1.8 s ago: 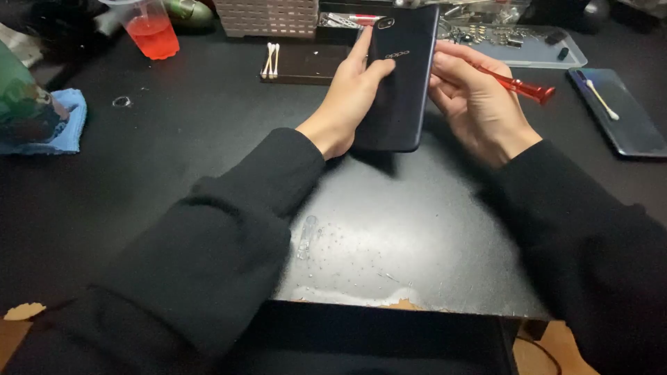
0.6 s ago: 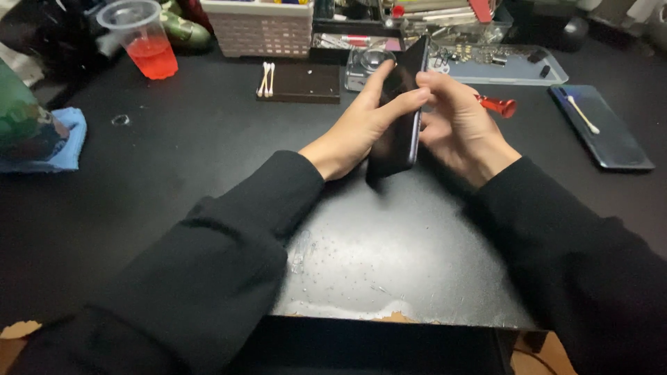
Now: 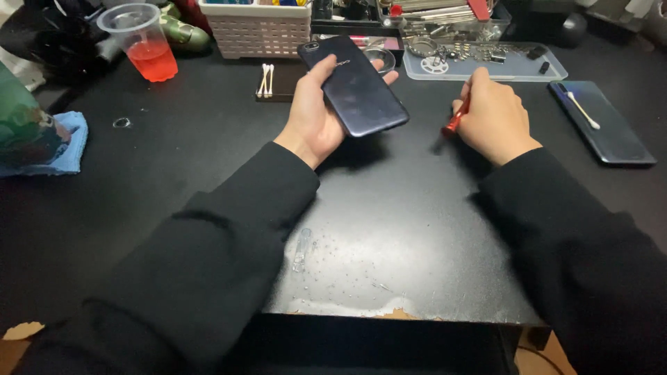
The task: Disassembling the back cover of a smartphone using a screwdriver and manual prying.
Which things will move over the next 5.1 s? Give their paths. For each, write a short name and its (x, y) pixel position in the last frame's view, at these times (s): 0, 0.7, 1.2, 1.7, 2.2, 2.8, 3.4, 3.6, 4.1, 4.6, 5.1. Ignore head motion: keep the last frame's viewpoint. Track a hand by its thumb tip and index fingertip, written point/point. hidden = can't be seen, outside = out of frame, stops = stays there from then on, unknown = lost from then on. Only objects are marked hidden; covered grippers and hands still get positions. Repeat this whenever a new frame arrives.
dark blue OPPO smartphone: (353, 86) (374, 83) (373, 78) (374, 81) (378, 79) (392, 81) (411, 84) (414, 71) (387, 77) (381, 89) (382, 88)
red precision screwdriver: (459, 115) hidden hidden hidden hidden hidden hidden (410, 90) stops
left hand: (336, 55)/(362, 57) (341, 44)/(315, 33) (347, 43)/(347, 54) (348, 46)/(351, 51) (354, 53)/(332, 36) (418, 89)/(362, 25) (435, 123)/(408, 43) (418, 100)/(384, 30) (367, 55)/(343, 31) (389, 74)/(346, 40) (389, 73)/(347, 34)
right hand: (462, 106)/(468, 102) (423, 82)/(403, 81) (424, 79)/(422, 69) (422, 87)/(422, 78) (428, 82)/(428, 96) (417, 100)/(408, 74) (420, 105)/(413, 65) (438, 76)/(441, 91) (426, 90)/(404, 76) (413, 99)/(399, 96) (405, 101)/(392, 97)

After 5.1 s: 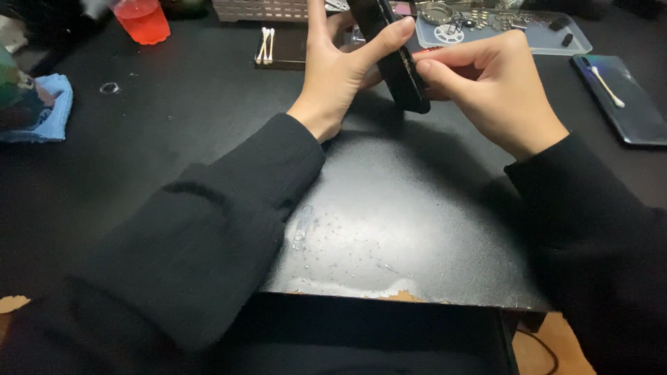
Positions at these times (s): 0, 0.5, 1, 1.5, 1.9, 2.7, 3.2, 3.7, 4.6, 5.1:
dark blue OPPO smartphone: (393, 50) (393, 54) (394, 52) (391, 55) (390, 55) (388, 55) (386, 54) (385, 55) (406, 83) (393, 100)
left hand: (403, 30)/outside (406, 31)/outside (421, 38)/outside (406, 26)/outside (405, 25)/outside (405, 27)/(356, 2) (391, 23)/outside (392, 25)/outside (422, 50)/(404, 0) (433, 84)/(418, 10)
right hand: (419, 65)/(403, 62) (420, 68)/(406, 64) (433, 70)/(427, 75) (431, 65)/(415, 61) (435, 73)/(416, 64) (437, 77)/(411, 64) (428, 94)/(407, 65) (426, 96)/(405, 63) (433, 58)/(417, 51) (459, 58)/(473, 78)

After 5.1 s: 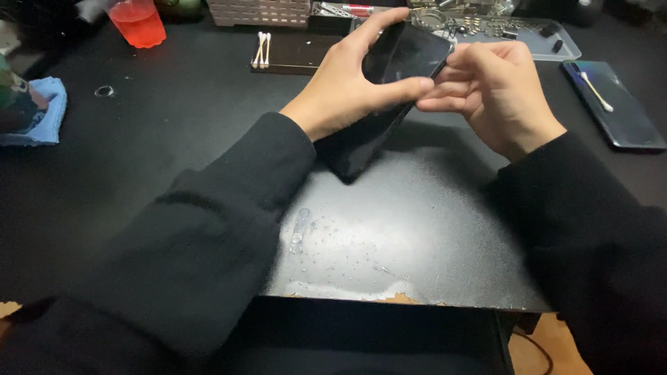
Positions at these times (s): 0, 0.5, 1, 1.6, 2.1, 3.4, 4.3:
dark blue OPPO smartphone: (386, 102) (377, 117) (388, 105) (396, 109) (392, 98) (394, 111) (394, 102)
left hand: (424, 86)/(410, 14) (433, 109)/(418, 58) (427, 122)/(426, 15) (426, 138)/(435, 19) (437, 114)/(434, 7) (425, 134)/(433, 34) (425, 132)/(440, 19)
right hand: (450, 61)/(463, 80) (447, 91)/(438, 94) (443, 76)/(428, 86) (433, 85)/(446, 93) (449, 73)/(437, 79) (438, 91)/(423, 107) (454, 96)/(449, 98)

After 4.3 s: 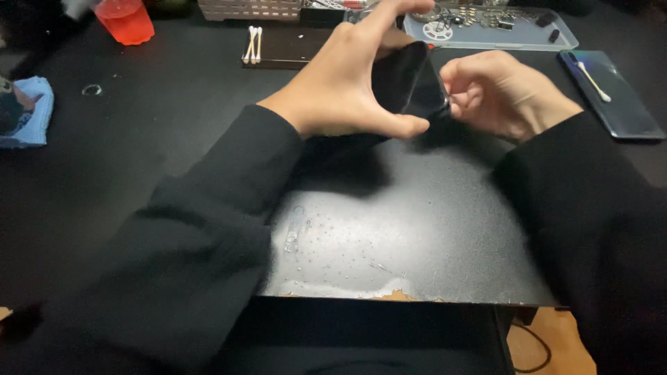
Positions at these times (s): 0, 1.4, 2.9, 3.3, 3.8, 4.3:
dark blue OPPO smartphone: (388, 96) (364, 80) (358, 84) (358, 84) (360, 58) (363, 52)
left hand: (419, 127)/(432, 10) outside/(329, 22) (334, 0)/(318, 26) outside/(318, 20) (395, 37)/outside (398, 57)/outside
right hand: (449, 89)/(443, 91) (384, 76)/(398, 110) (401, 128)/(352, 112) (396, 128)/(352, 111) (402, 101)/(366, 67) (398, 88)/(369, 75)

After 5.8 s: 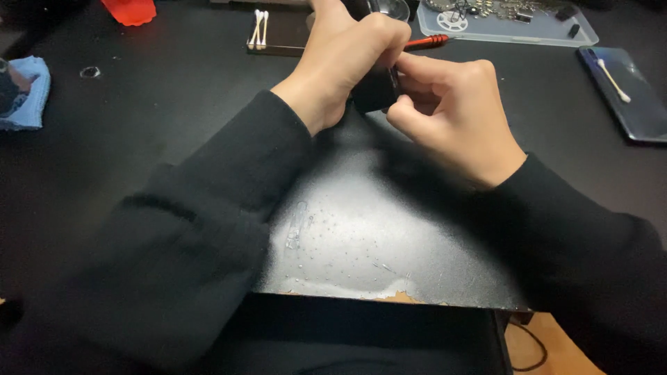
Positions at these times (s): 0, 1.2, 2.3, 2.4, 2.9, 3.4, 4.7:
dark blue OPPO smartphone: (371, 57) (365, 41) (359, 11) (351, 14) (353, 13) (386, 21) (390, 55)
left hand: (391, 49)/(359, 17) (387, 39)/outside (390, 34)/outside (382, 29)/outside (378, 39)/outside outside/(376, 1) (438, 9)/(434, 2)
right hand: (410, 107)/(411, 105) (387, 86)/(364, 65) (402, 87)/(378, 57) (401, 83)/(374, 50) (401, 93)/(378, 76) (392, 67)/outside (455, 22)/outside

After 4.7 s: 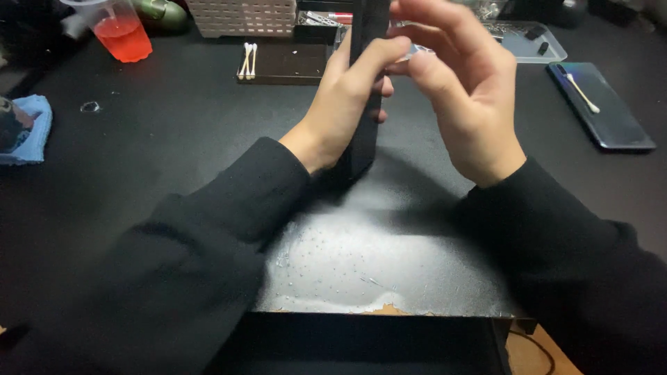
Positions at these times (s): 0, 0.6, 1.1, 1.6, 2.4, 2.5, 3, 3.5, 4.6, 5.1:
dark blue OPPO smartphone: (365, 83) (369, 93) (367, 80) (343, 59) (344, 68) (344, 69) (338, 62) (342, 55) (349, 52) (349, 64)
left hand: (401, 44)/(402, 36) (361, 21)/(400, 73) (320, 3)/(417, 29) outside/(340, 28) outside/(341, 30) outside/(339, 29) (295, 7)/(348, 40) (305, 7)/(355, 31) (310, 4)/(290, 26) (350, 24)/(287, 29)
right hand: (414, 57)/(402, 13) (399, 60)/(391, 12) (444, 36)/(438, 13) (392, 83)/(379, 51) (375, 88)/(368, 83) (374, 89)/(368, 81) (383, 76)/(369, 69) (375, 83)/(373, 56) (413, 65)/(395, 60) (413, 79)/(403, 80)

